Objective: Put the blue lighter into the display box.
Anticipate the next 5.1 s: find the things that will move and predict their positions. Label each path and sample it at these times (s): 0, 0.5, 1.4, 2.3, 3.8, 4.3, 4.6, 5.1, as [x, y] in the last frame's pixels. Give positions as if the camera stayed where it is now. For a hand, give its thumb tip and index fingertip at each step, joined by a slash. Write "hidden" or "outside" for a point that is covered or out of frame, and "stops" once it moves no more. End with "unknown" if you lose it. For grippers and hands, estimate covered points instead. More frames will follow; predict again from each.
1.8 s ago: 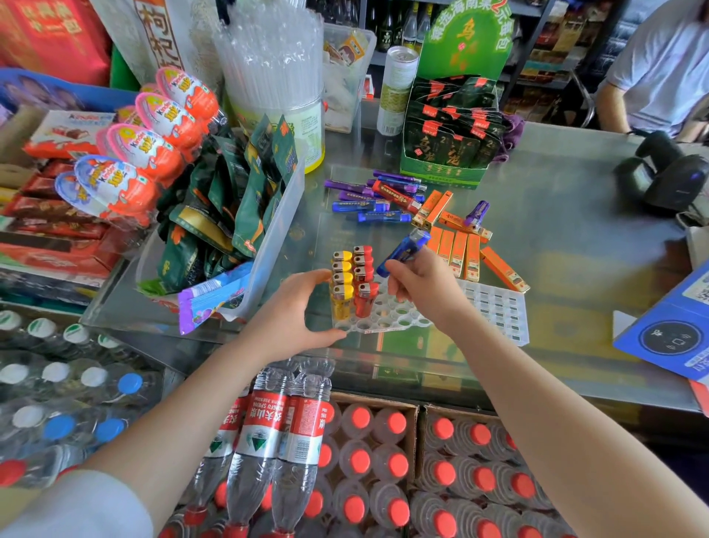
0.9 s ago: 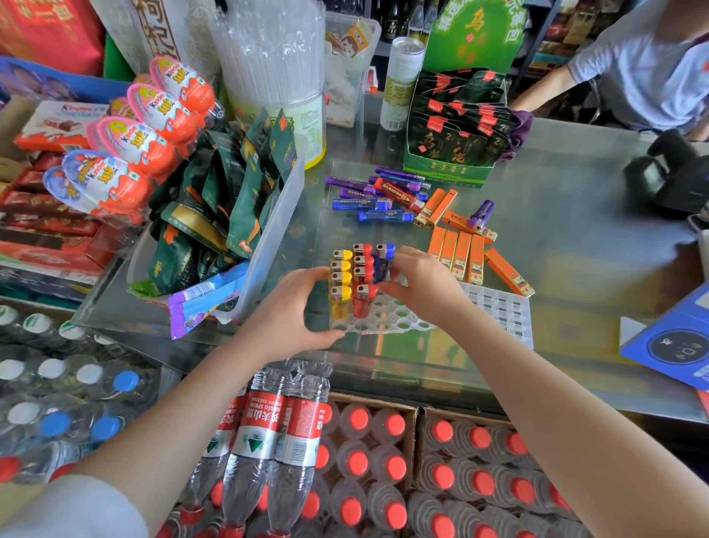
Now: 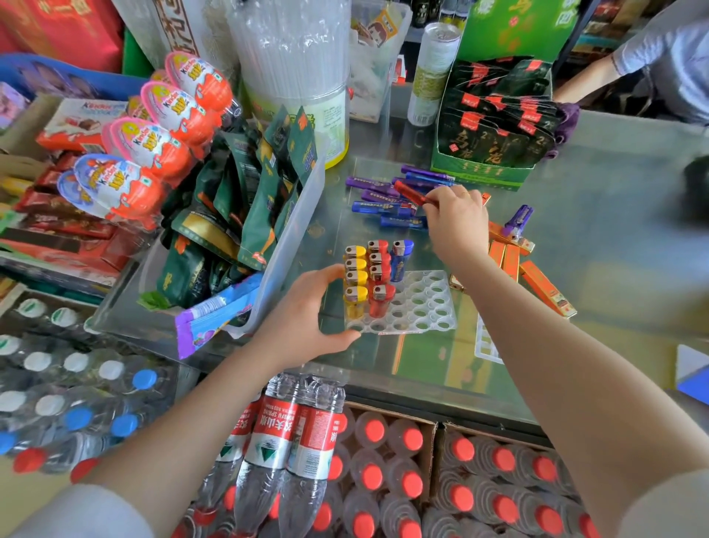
clear lighter tray with round holes: [401, 303] [401, 306] [391, 317] [386, 317] [400, 302] [403, 305] [402, 305] [398, 310]
red lighter: [412, 193] [436, 301] [395, 310] [376, 313] [381, 307] stops
blue lighter: [402, 223] [402, 223] [402, 223] [402, 223] [415, 235] [430, 276] [411, 278] [400, 271]
right hand: [430, 198]/[433, 194] [452, 302]/[451, 293] [410, 310]/[407, 282] [391, 305]/[374, 293] [427, 237]/[424, 226] [445, 270]/[456, 258] [423, 273]/[421, 261] [400, 266]/[399, 250]

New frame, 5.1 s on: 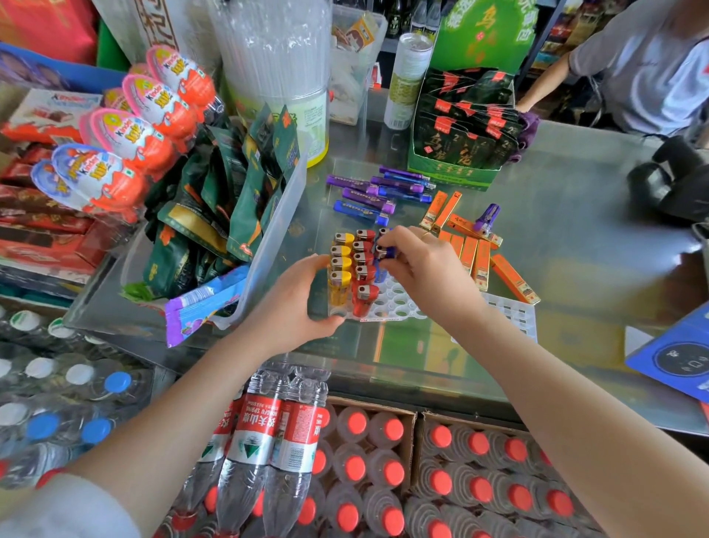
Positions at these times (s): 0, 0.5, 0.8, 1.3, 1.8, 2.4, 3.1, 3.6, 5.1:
blue lighter: [383, 260] [389, 246] stops
blue lighter: [361, 213] [361, 213] [362, 213] [426, 249] [401, 280] [388, 263] [389, 249] stops
blue lighter: [405, 195] [405, 195] [405, 195] [405, 195] [405, 195] [405, 195] [395, 191] [391, 206] [386, 277]
right hand: [381, 257]/[380, 243] [382, 219]/[372, 208] [375, 226]/[376, 213] [434, 260]/[441, 247] [409, 277]/[402, 264] [389, 272]/[401, 263] [423, 210]/[413, 188] [407, 214]/[412, 201] [380, 276]/[388, 244]

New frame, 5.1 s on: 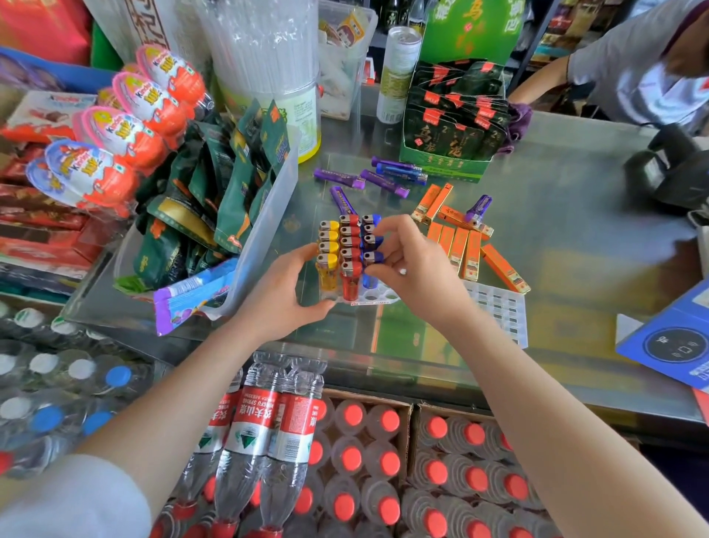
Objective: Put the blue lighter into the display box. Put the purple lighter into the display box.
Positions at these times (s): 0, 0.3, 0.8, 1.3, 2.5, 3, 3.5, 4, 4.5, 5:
clear lighter tray with round holes: [368, 289] [376, 280] [375, 262] [373, 265] [361, 292] [375, 294] stops
blue lighter: [401, 174] [401, 174] [397, 175] [399, 184] [380, 277] [370, 295] stops
purple lighter: [343, 202] [343, 202] [343, 202] [343, 202] [343, 202] [343, 202] [334, 208] [409, 242] [386, 244] [388, 241]
left hand: [336, 300]/[330, 247] [339, 300]/[335, 247] [338, 284]/[336, 245] [335, 289]/[327, 244] [335, 307]/[324, 260] [331, 318]/[322, 260] [337, 320]/[325, 243] [335, 318]/[325, 253] [337, 318]/[322, 253] [335, 315]/[321, 249]
right hand: [368, 266]/[375, 234] [400, 217]/[402, 218] [424, 186]/[418, 163] [410, 177]/[408, 177] [384, 279]/[394, 267] [388, 222]/[393, 231] [343, 221]/[352, 217] [419, 244]/[413, 230] [388, 247]/[377, 230] [403, 194]/[395, 193]

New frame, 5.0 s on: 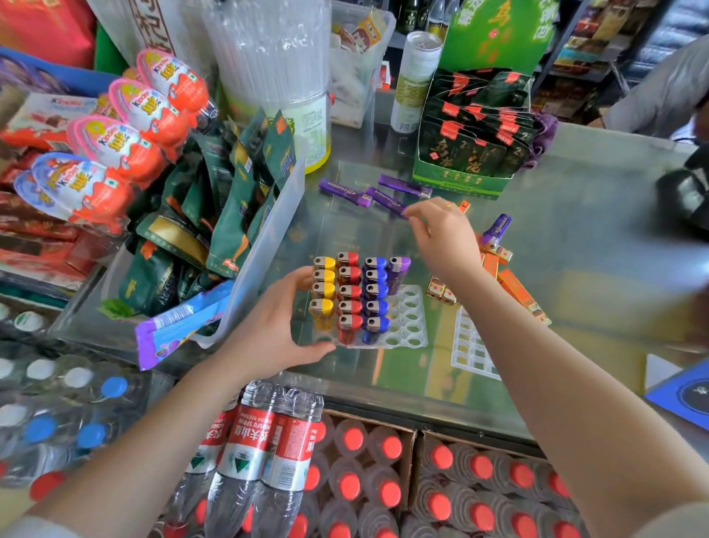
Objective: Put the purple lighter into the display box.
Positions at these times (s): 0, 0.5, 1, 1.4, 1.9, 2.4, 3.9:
purple lighter: [388, 202] [389, 205] [387, 212] [392, 227] [419, 289] [405, 282] [394, 269]
purple lighter: [346, 194] [346, 194] [346, 194] [346, 194] [346, 194] [346, 194] [393, 222]
left hand: [337, 344]/[324, 271] [334, 345]/[321, 276] [338, 342]/[328, 271] [338, 341]/[329, 277] [341, 344]/[334, 285] [343, 344]/[336, 283] [337, 337]/[328, 276]
right hand: [415, 213]/[406, 211] [409, 211]/[410, 207] [392, 229]/[409, 215] [414, 232]/[412, 233] [429, 287]/[424, 280] [413, 280]/[409, 275] [404, 228]/[400, 215]

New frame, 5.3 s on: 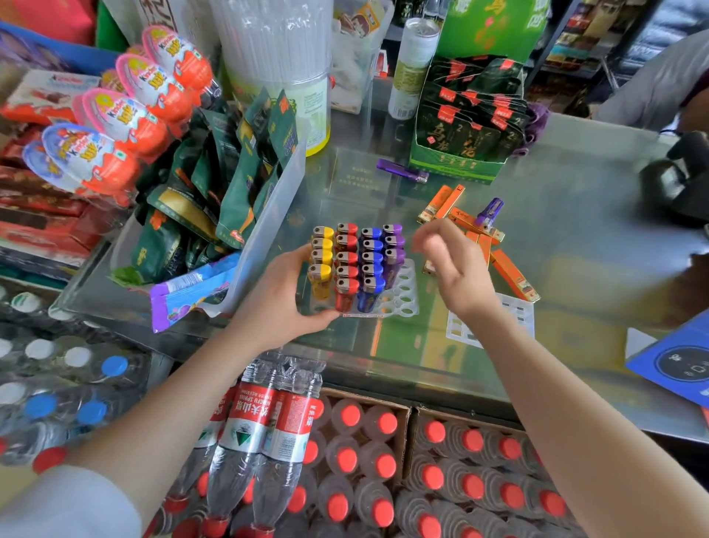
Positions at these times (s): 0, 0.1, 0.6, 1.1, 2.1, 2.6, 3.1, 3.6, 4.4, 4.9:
purple lighter: [402, 171] [402, 171] [395, 168] [430, 211] [410, 288] [398, 277] [411, 266] stops
purple lighter: [490, 213] [490, 213] [490, 213] [490, 213] [490, 213] [490, 213] [490, 214] [459, 210] [417, 291] [405, 285]
left hand: [345, 308]/[338, 264] [344, 308]/[337, 262] [337, 310]/[328, 258] [341, 308]/[330, 252] [345, 309]/[339, 260] [344, 310]/[334, 259] [355, 303]/[353, 265] [357, 302]/[353, 257] [350, 320]/[326, 254] [347, 319]/[325, 253]
right hand: [415, 234]/[413, 244] [433, 204]/[424, 218] [411, 183]/[409, 167] [442, 213]/[439, 201] [414, 282]/[412, 270] [386, 287]/[406, 284] [498, 229]/[480, 209] [454, 214]/[450, 203] [413, 276]/[428, 247] [395, 282]/[411, 242]

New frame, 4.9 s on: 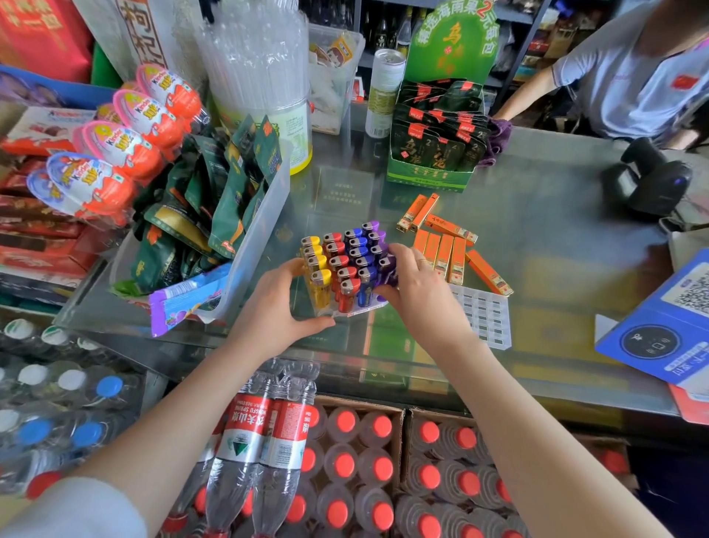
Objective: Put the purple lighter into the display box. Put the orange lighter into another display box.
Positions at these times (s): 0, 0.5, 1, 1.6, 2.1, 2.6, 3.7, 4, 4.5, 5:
clear lighter tray with round holes: [354, 300] [354, 300] [356, 295] [345, 268] [342, 192] [344, 179] stops
clear lighter tray with square grid: [484, 316] [484, 316] [484, 316] [484, 316] [484, 316] [484, 316] [345, 303] stops
purple lighter: [387, 285] [385, 277] [357, 163] stops
left hand: [335, 321]/[311, 261] [332, 318]/[311, 258] [329, 309]/[312, 252] [318, 265]/[291, 207] [303, 173]/[303, 152] [316, 214]/[316, 194] [326, 336]/[312, 271] [326, 339]/[313, 268] [326, 334]/[313, 271] [325, 335]/[316, 266]
right hand: [377, 283]/[390, 246] [379, 286]/[392, 275] [417, 273]/[414, 260] [379, 269]/[385, 258] [366, 203]/[378, 200] [381, 218]/[383, 212] [420, 259]/[420, 260] [401, 241]/[425, 238] [413, 265]/[420, 241] [400, 279]/[418, 229]

